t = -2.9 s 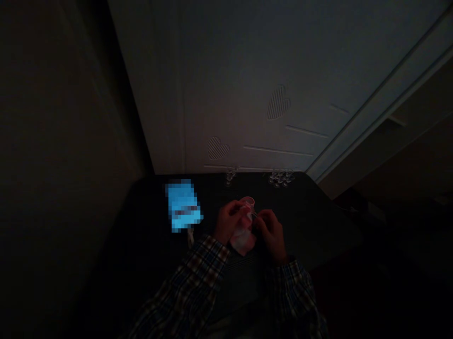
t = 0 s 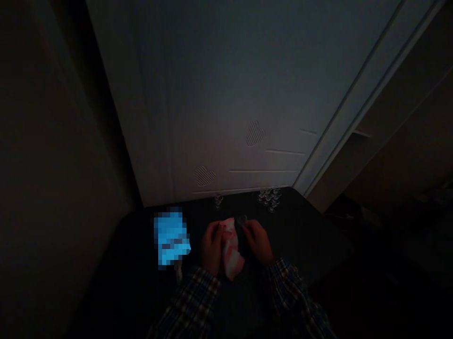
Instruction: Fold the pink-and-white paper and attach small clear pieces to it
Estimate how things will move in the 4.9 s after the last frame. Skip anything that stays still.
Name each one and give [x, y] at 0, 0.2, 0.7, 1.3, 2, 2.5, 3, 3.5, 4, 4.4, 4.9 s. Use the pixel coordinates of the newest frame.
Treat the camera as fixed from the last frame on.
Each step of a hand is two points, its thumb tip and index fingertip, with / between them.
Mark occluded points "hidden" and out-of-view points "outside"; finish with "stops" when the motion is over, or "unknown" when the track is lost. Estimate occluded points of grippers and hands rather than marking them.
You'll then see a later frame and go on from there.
pink-and-white cloth: [231, 249] [234, 252] [236, 253] [230, 264] [223, 270] [225, 272] [224, 280] [225, 283] [225, 283] stops
small clear stemmed glass: [241, 221] [238, 231] [245, 242] [245, 260] [242, 269] [248, 263] [246, 269] [246, 274] [248, 272] [244, 274] [243, 272]
left hand: [224, 226]/[226, 225] [229, 228]/[232, 223] [240, 235]/[242, 228] [230, 247]/[229, 241] [225, 250]/[222, 246] [227, 250]/[220, 253] [229, 258]/[221, 259] [228, 262]/[223, 258] [226, 261]/[222, 258] [224, 259]/[221, 256] [220, 255]/[222, 247]
right hand: [247, 228]/[243, 226] [245, 235]/[241, 235] [246, 241]/[244, 241] [240, 259]/[237, 248] [238, 264]/[236, 259] [245, 260]/[241, 251] [247, 258]/[246, 243] [244, 261]/[241, 258] [247, 260]/[243, 246] [244, 264]/[240, 252] [246, 261]/[241, 254]

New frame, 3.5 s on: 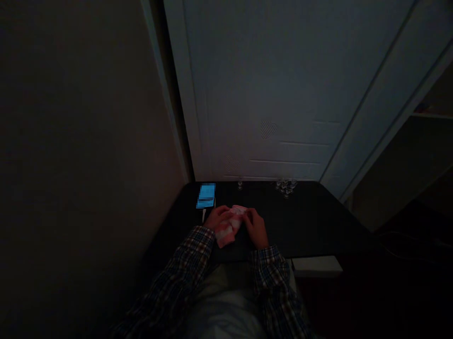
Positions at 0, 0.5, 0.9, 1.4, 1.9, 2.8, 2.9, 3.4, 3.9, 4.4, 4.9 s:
pink-and-white cloth: [231, 226] [230, 226] [229, 225] [229, 224] [229, 223] [232, 224] [233, 224] [230, 223] [230, 222] [237, 217] [240, 216]
left hand: [233, 213]/[232, 213] [232, 212]/[232, 212] [231, 210]/[231, 211] [229, 207]/[232, 206] [230, 210]/[230, 208] [234, 214]/[237, 210] [235, 215]/[238, 209] [226, 211]/[228, 204] [227, 209]/[229, 208] [233, 206]/[234, 205] [236, 207]/[237, 203]
right hand: [245, 216]/[244, 215] [248, 216]/[246, 207] [244, 217]/[244, 211] [246, 216]/[244, 212] [245, 216]/[243, 212] [242, 219]/[241, 212] [242, 219]/[241, 211] [243, 218]/[242, 210] [243, 219]/[241, 211] [247, 215]/[246, 208] [250, 215]/[249, 206]

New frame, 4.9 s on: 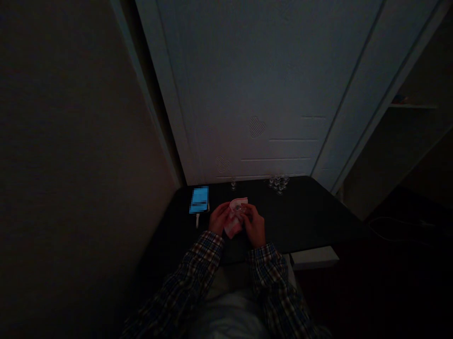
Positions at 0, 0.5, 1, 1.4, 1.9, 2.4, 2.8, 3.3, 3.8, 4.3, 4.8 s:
left hand: [230, 208]/[231, 204] [233, 210]/[233, 207] [236, 214]/[236, 211] [234, 214]/[235, 210] [234, 213]/[234, 210] [234, 213]/[234, 211] [233, 212]/[234, 210] [228, 207]/[229, 206] [233, 210]/[234, 208] [240, 217]/[240, 213] [230, 208]/[236, 210]
right hand: [244, 215]/[243, 206] [246, 214]/[246, 205] [251, 210]/[247, 210] [249, 212]/[246, 205] [249, 210]/[245, 208] [249, 210]/[246, 209] [248, 211]/[246, 207] [237, 219]/[237, 216] [239, 218]/[239, 214] [243, 215]/[242, 211] [240, 216]/[242, 211]

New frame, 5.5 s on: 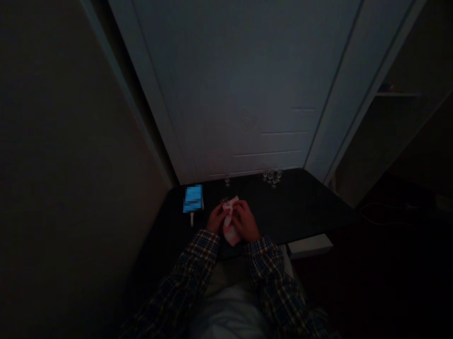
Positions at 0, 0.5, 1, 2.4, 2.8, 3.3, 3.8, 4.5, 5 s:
pink-and-white cloth: [231, 222] [233, 226] [235, 231] [227, 222] [228, 221] [227, 222] [230, 221] [228, 222] [227, 220]
small clear stemmed glass: [226, 202] [226, 202] [231, 209] [232, 206] [234, 207] [235, 208] [236, 208] [233, 210] [229, 212]
right hand: [233, 216]/[230, 210] [235, 211]/[232, 203] [234, 214]/[234, 204] [239, 210]/[238, 204] [241, 209]/[241, 204] [241, 210]/[240, 204] [241, 210]/[241, 204] [237, 212]/[236, 206] [231, 216]/[231, 210]

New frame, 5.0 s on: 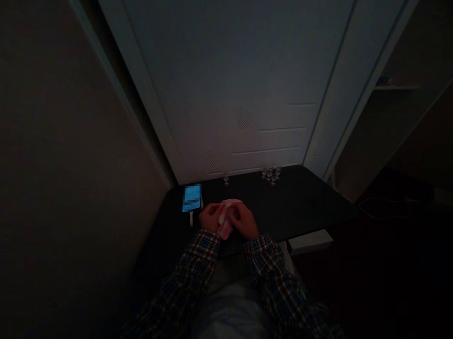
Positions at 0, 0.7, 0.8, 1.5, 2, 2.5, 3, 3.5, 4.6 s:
pink-and-white cloth: [226, 218] [227, 221] [227, 221] [228, 219] [232, 221] [232, 221] [233, 222] [231, 221] [219, 207]
small clear stemmed glass: [228, 211] [227, 212] [227, 212] [230, 210] [236, 204] [237, 206] [232, 212] [231, 217] [234, 221]
left hand: [224, 206]/[223, 207] [227, 205]/[227, 205] [226, 205]/[226, 205] [231, 210]/[228, 204] [235, 212]/[233, 204] [236, 214]/[234, 205] [237, 217]/[234, 208] [233, 216]/[234, 206] [214, 209]/[210, 200]
right hand: [230, 215]/[229, 209] [231, 216]/[229, 207] [231, 216]/[229, 207] [233, 216]/[230, 204] [238, 210]/[238, 204] [237, 210]/[237, 204] [237, 209]/[238, 204] [238, 212]/[234, 208] [245, 217]/[237, 210]

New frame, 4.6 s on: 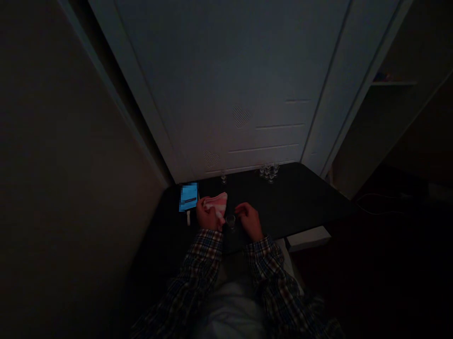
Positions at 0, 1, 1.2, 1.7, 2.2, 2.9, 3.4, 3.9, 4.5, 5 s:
pink-and-white cloth: [217, 206] [225, 211] [226, 211] [226, 212] stops
small clear stemmed glass: [232, 219] [231, 206] [231, 207] [232, 206] [230, 210] [229, 211] [226, 212] [229, 208] stops
left hand: [212, 209]/[208, 199] [227, 207]/[227, 204] [228, 208]/[226, 207] [226, 206]/[228, 205] [223, 205]/[221, 198] [227, 207]/[226, 202] [222, 204]/[224, 201] [225, 206]/[226, 203] stops
right hand: [244, 215]/[236, 209] [235, 210]/[232, 208] [235, 211]/[233, 206] [236, 210]/[235, 205] [234, 211]/[233, 207] [233, 212]/[233, 211] [233, 213]/[232, 214] [236, 209]/[235, 211] stops

